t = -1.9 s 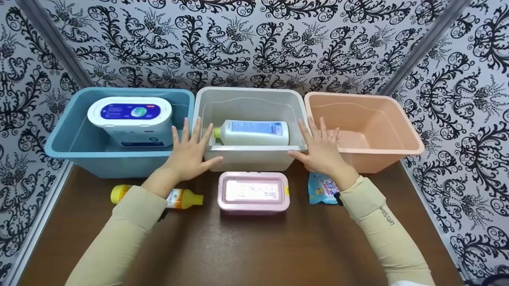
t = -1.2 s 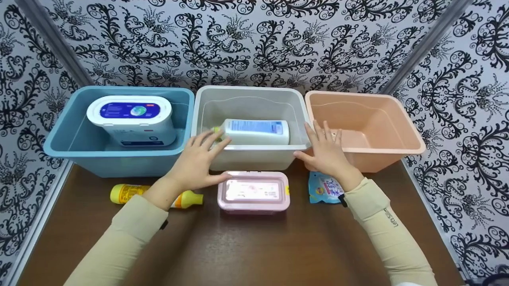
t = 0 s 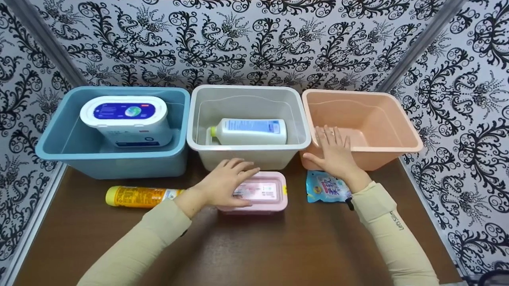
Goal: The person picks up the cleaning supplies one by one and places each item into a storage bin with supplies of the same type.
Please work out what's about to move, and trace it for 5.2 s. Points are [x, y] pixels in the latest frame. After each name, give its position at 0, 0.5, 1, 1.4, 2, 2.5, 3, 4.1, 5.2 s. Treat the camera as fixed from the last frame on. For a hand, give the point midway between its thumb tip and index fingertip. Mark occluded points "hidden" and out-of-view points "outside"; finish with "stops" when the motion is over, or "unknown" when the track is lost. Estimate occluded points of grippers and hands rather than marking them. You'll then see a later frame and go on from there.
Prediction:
pink plastic box with lid: [252, 192] [252, 192] [252, 192] [252, 192] [252, 192] [251, 192] [249, 192] [243, 181] [222, 154]
left hand: [257, 188] [257, 193] [255, 195] [253, 197] [251, 195] [251, 195] [249, 196] [243, 184] [218, 158]

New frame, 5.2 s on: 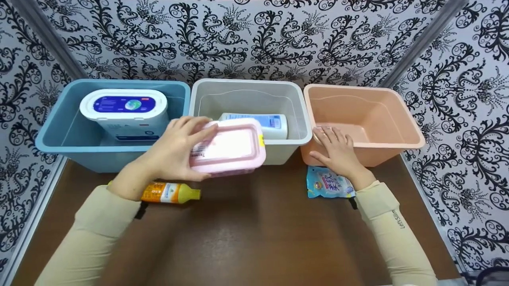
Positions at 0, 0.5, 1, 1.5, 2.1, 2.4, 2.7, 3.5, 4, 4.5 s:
pink plastic box with lid: [222, 148] [204, 135] [171, 115] [149, 108] [145, 106] [145, 107] [144, 109] [136, 111] [135, 115] [139, 120]
left hand: [218, 152] [197, 139] [165, 118] [144, 110] [142, 104] [141, 106] [140, 107] [138, 106] [139, 111] [143, 120]

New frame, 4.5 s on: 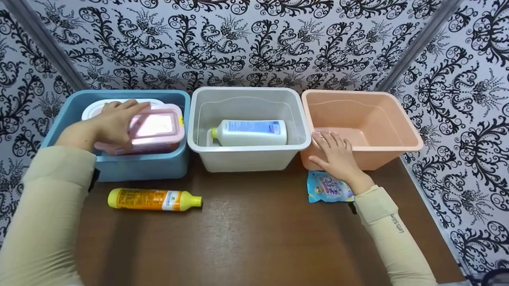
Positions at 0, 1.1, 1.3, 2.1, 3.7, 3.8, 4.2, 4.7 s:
pink plastic box with lid: [140, 130] [140, 132] [139, 133] [143, 136] [142, 137] [143, 138] [144, 143] [144, 143]

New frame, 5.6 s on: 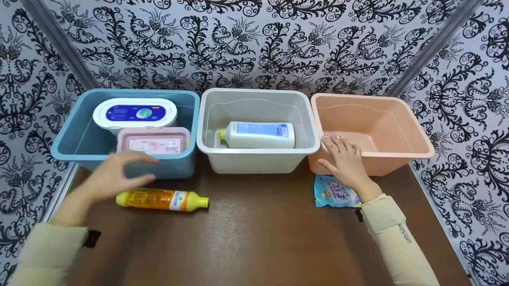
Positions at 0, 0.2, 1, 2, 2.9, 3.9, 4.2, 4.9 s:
yellow and orange bottle: [161, 199] [161, 199] [162, 200] [163, 203] [170, 204] [175, 200] [174, 200] [185, 189]
left hand: [157, 171] [170, 187] [172, 198] [143, 203] [149, 208] [153, 196] [151, 195] [153, 187]

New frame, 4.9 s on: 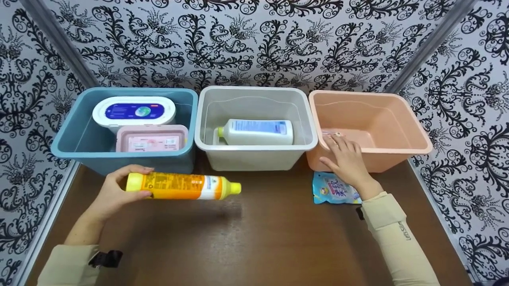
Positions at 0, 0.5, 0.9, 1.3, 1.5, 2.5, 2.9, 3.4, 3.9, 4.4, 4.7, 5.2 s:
yellow and orange bottle: [183, 186] [188, 158] [195, 151] [204, 140] [210, 134] [235, 121] [245, 119] [248, 120] [251, 125] [256, 129] stops
left hand: [152, 183] [153, 159] [159, 151] [170, 139] [179, 131] [215, 114] [229, 111] [235, 111] [242, 115] [250, 118] [252, 119] [256, 121]

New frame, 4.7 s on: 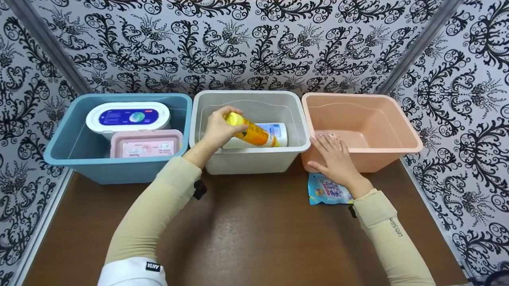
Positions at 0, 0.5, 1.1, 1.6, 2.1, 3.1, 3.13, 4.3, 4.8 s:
yellow and orange bottle: [251, 132] [252, 133] [252, 135] [252, 136] [248, 140] [246, 145] [246, 145] [236, 147] [236, 147]
left hand: [246, 122] [250, 124] [253, 129] [252, 130] [244, 134] [232, 146] [233, 146] [208, 133] [203, 138]

